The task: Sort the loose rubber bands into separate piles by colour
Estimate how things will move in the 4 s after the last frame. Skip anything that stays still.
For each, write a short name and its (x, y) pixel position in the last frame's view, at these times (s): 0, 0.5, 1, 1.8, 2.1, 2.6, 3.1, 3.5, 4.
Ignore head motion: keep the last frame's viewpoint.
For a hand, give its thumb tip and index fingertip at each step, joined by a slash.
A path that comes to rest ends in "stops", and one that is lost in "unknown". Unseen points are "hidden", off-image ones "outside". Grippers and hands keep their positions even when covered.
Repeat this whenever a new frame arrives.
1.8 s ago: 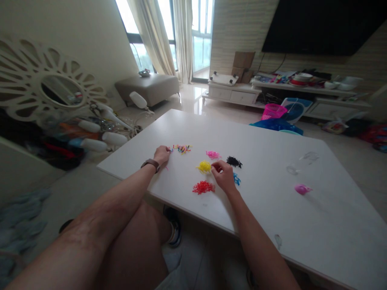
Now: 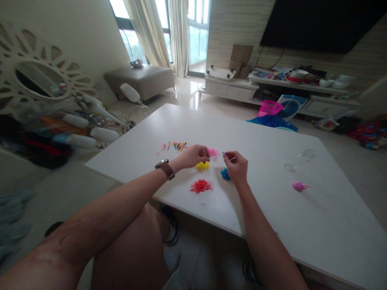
blue rubber band: (224, 154) (235, 167) (231, 170) hidden hidden hidden hidden hidden hidden
black rubber band: (208, 157) (209, 161) (210, 163) (212, 163) (213, 164) (237, 158) (237, 159) hidden hidden
left hand: (210, 161)/(208, 159) (209, 161)/(209, 163) stops
right hand: (224, 154)/(224, 154) (237, 166)/(235, 167) (235, 172)/(231, 172) (215, 168)/(215, 166) (215, 167)/(213, 168) (238, 157)/(238, 158) (238, 159)/(238, 160) (231, 160)/(230, 160) (213, 170)/(211, 169)

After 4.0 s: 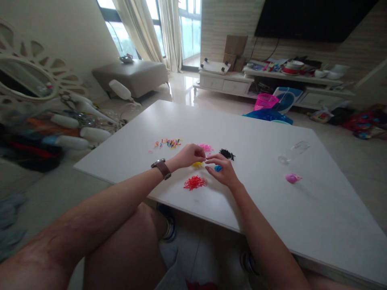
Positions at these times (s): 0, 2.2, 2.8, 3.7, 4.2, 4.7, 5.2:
left hand: (206, 161)/(204, 161) (154, 153)/(156, 149) (160, 149)/(162, 148) (160, 150)/(162, 148) (165, 148)/(166, 147) (170, 150)/(172, 150) (180, 151)/(179, 151)
right hand: (207, 167)/(205, 165) (211, 159)/(210, 157) (211, 160)/(210, 159) stops

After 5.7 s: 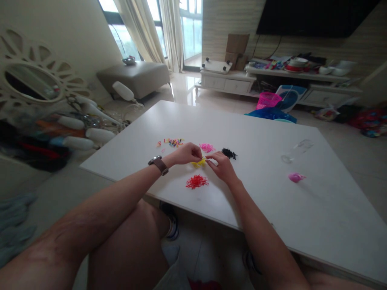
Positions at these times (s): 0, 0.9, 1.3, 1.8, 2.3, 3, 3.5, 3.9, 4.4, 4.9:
pink rubber band: hidden hidden hidden hidden hidden (204, 155) (202, 149) (203, 147) (209, 149) hidden
left hand: (200, 161)/(201, 161) (196, 156)/(193, 156) (197, 156)/(200, 155) (199, 157)/(201, 157) (194, 155)/(196, 153) (203, 160)/(203, 157) (201, 154)/(202, 152) (202, 147)/(203, 146) (208, 150)/(209, 149) (206, 157)/(206, 153)

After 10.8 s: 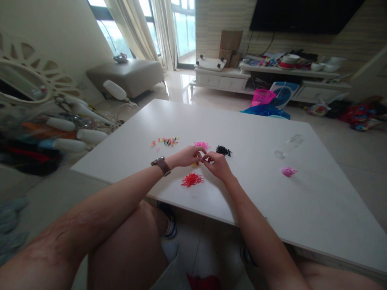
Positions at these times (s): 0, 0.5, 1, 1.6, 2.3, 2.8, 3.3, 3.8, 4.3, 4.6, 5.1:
blue rubber band: (203, 157) (204, 155) (221, 156) (227, 164) hidden hidden hidden hidden hidden hidden hidden
left hand: (201, 160)/(206, 157) (204, 158)/(209, 150) (196, 154)/(200, 148) (178, 144)/(178, 139) (160, 152)/(159, 149) (156, 151)/(152, 145) stops
right hand: (203, 161)/(203, 162) (205, 158)/(203, 157) (221, 155)/(221, 157) (228, 166)/(227, 165) (227, 154)/(227, 157) (227, 155)/(226, 157) stops

